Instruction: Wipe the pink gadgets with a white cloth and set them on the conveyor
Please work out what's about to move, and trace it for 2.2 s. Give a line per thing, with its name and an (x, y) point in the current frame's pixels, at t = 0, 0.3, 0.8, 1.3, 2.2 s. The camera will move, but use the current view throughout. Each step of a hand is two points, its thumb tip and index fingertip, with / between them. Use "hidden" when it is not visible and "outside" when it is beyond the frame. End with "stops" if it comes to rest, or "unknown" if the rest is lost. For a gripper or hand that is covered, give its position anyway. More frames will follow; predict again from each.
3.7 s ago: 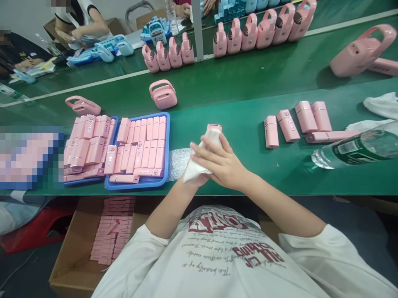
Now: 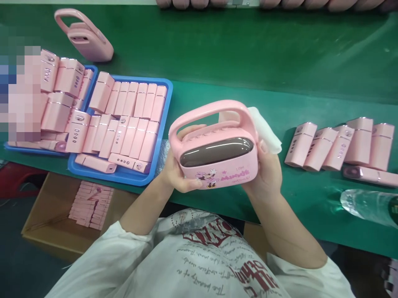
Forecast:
white cloth: (264, 131) (234, 122) (223, 136) (202, 156) (204, 151)
pink speaker with handle: hidden (205, 146) (181, 154) (204, 142) (234, 126)
left hand: (208, 187)/(206, 128) (212, 184)/(208, 129) (217, 166)/(205, 134) (216, 169)/(208, 137) (219, 117)/(222, 120)
right hand: (259, 137)/(235, 129) (245, 131)/(228, 135) (219, 154)/(209, 125) (204, 158)/(188, 143) (211, 154)/(208, 160)

